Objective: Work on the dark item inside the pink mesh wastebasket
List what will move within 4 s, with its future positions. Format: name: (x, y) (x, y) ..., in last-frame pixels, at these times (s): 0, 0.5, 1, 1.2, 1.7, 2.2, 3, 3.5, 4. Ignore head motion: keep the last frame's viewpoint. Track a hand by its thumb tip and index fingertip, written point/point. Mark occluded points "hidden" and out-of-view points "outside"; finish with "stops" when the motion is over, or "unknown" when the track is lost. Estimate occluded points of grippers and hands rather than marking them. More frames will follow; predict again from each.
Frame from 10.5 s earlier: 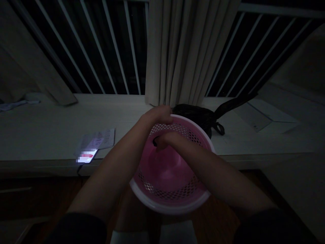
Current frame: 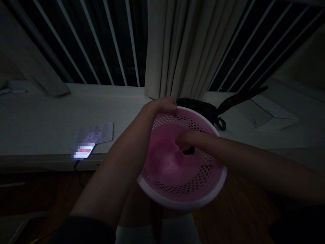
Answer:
pink mesh wastebasket: (181, 158) (182, 158) (178, 169) (176, 172) (174, 174) (174, 168) (175, 157) (176, 163) (171, 159)
small black cloth: hidden hidden (170, 155) (166, 166) (193, 175) (188, 167) (191, 157) (194, 157) (188, 152)
left hand: (176, 117)/(176, 114) (176, 117)/(177, 114) (171, 127)/(173, 124) (165, 132)/(166, 127) (149, 144)/(148, 139) (144, 145)/(143, 141) (143, 136)/(145, 117) (146, 137)/(149, 118) (140, 136)/(139, 122)

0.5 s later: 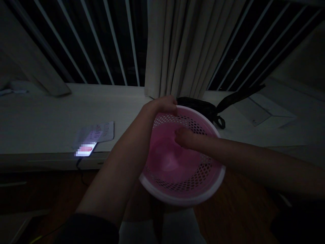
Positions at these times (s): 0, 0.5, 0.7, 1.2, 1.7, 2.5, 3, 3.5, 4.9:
pink mesh wastebasket: (182, 156) (178, 166) (176, 169) (174, 170) (174, 165) (174, 154) (176, 160) (171, 156) (175, 166)
small black cloth: hidden (170, 153) (166, 164) (192, 171) (187, 163) (190, 154) (193, 154) (187, 149) (191, 158)
left hand: (175, 116)/(176, 113) (170, 125)/(173, 122) (165, 130)/(166, 126) (149, 142)/(149, 137) (144, 143)/(143, 139) (143, 134)/(145, 115) (146, 135)/(149, 116) (141, 134)/(139, 120) (148, 134)/(147, 138)
right hand: (180, 141)/(178, 141) (172, 155)/(172, 151) (171, 169)/(169, 162) (196, 179)/(192, 172) (190, 171)/(188, 165) (191, 159)/(190, 151) (196, 156)/(193, 151) (191, 155)/(188, 151) (193, 162)/(193, 161)

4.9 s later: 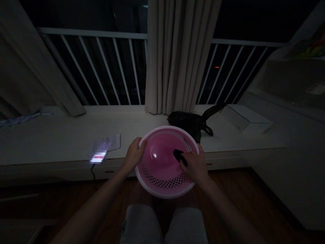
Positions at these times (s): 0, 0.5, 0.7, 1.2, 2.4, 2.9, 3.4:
pink mesh wastebasket: (167, 162) (167, 148) (166, 144) (166, 147) (158, 137) (157, 135) (150, 131)
small black cloth: (179, 157) (178, 141) (177, 137) (178, 140) (164, 146) (166, 142) (162, 142)
left hand: (147, 139)/(147, 143) (147, 122)/(148, 131) (148, 121)/(147, 128) (162, 120)/(158, 117) (148, 116)/(145, 115) (143, 117)/(142, 115) (129, 124)/(128, 121)
right hand: (181, 159)/(181, 159) (179, 142)/(178, 141) (178, 138)/(177, 137) (178, 140)/(179, 139) (166, 149)/(166, 146) (168, 143)/(168, 141) (163, 141)/(159, 129)

